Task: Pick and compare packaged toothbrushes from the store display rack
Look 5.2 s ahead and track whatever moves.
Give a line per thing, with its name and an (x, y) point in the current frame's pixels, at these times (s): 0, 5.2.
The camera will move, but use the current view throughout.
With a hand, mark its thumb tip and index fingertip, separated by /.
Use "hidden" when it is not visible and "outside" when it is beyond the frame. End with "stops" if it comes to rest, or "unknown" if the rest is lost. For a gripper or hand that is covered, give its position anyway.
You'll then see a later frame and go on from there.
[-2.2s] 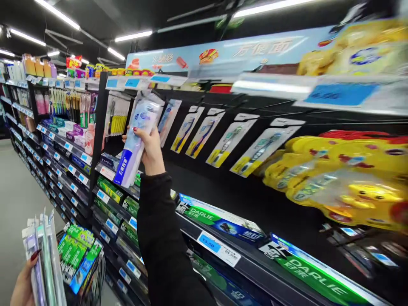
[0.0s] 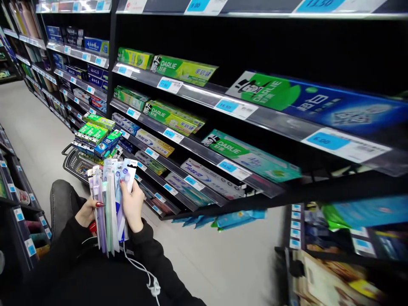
bundle of assorted packaged toothbrushes: (106, 207) (86, 193)
left hand: (102, 206)/(107, 190) (78, 194)/(82, 188)
right hand: (122, 181)/(121, 182) (94, 185)/(95, 186)

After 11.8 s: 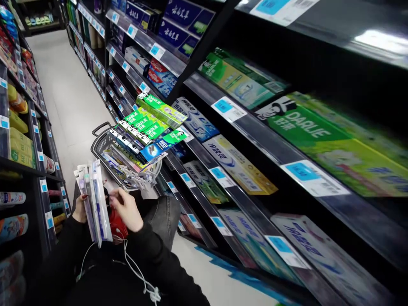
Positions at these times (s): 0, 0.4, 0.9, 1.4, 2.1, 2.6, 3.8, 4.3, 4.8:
bundle of assorted packaged toothbrushes: (94, 203) (123, 212) (116, 215) (105, 208) (98, 206) (81, 204) (106, 207) (107, 214) (106, 216)
blue-and-white pack with pale toothbrush: hidden hidden (184, 201) (232, 227) (171, 202) (110, 158) hidden hidden hidden
blue-and-white pack with green toothbrush: hidden hidden hidden hidden hidden hidden (217, 219) (272, 268) (301, 243)
left hand: (86, 196)/(98, 187) (117, 201)/(122, 200) (111, 201)/(126, 192) (95, 194)/(110, 183) (87, 196)/(103, 184) (71, 192)/(84, 182) (104, 194)/(110, 184) (106, 201)/(112, 191) (103, 206)/(112, 193)
right hand: (109, 194)/(109, 196) (143, 211)/(139, 213) (190, 217)/(183, 217) (218, 232)/(202, 229) (176, 216)/(176, 198) (114, 164)/(112, 163) (222, 241)/(199, 232) (248, 279)/(243, 279) (256, 237)/(272, 231)

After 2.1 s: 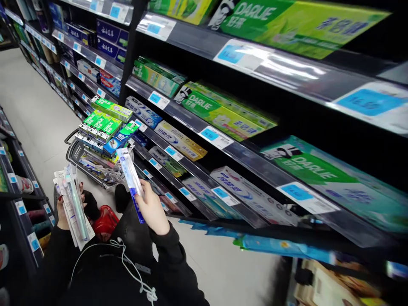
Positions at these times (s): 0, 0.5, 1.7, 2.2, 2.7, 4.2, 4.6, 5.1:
bundle of assorted packaged toothbrushes: (74, 207) (58, 210) (82, 206) (82, 211) (81, 213) (62, 204) (84, 197) (94, 202)
blue-and-white pack with pale toothbrush: (133, 184) (83, 163) hidden hidden hidden hidden hidden hidden
blue-and-white pack with green toothbrush: hidden hidden (152, 182) (182, 201) (189, 178) (80, 160) hidden hidden
left hand: (61, 200)/(76, 186) (45, 201)/(58, 189) (77, 195)/(82, 185) (78, 199)/(84, 189) (76, 203)/(84, 191) (56, 196)/(61, 188) (86, 185)/(87, 181) (96, 189)/(97, 185)
right hand: (137, 193)/(136, 180) (88, 167)/(87, 167) (154, 195)/(146, 196) (173, 215)/(168, 215) (172, 184)/(173, 176) (77, 169)/(80, 170) (90, 200)/(94, 199) (127, 190)/(126, 197)

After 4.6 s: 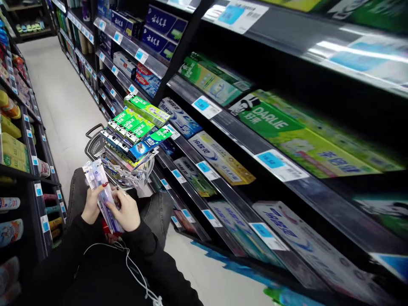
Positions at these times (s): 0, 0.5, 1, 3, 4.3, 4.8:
bundle of assorted packaged toothbrushes: (102, 196) (111, 203) (103, 202) (80, 196) (103, 205) (99, 203)
blue-and-white pack with purple toothbrush: hidden (150, 197) (180, 202) hidden hidden hidden
blue-and-white pack with pink toothbrush: hidden hidden hidden hidden (163, 191) (185, 194)
left hand: (106, 184)/(106, 180) (116, 192)/(117, 186) (108, 193)/(107, 182) (82, 186)/(82, 178) (106, 194)/(109, 187) (102, 193)/(104, 187)
right hand: (108, 201)/(111, 200) (154, 203)/(150, 209) (172, 203)/(163, 197) unknown

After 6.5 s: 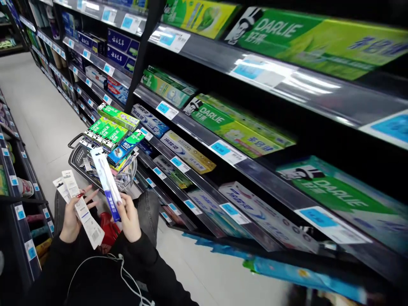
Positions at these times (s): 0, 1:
bundle of assorted packaged toothbrushes: (81, 210) (78, 225)
blue-and-white pack with white toothbrush: (107, 184) (134, 202)
left hand: (82, 196)/(84, 193) (80, 209)/(80, 202)
right hand: (118, 201)/(115, 197) (153, 219)/(142, 215)

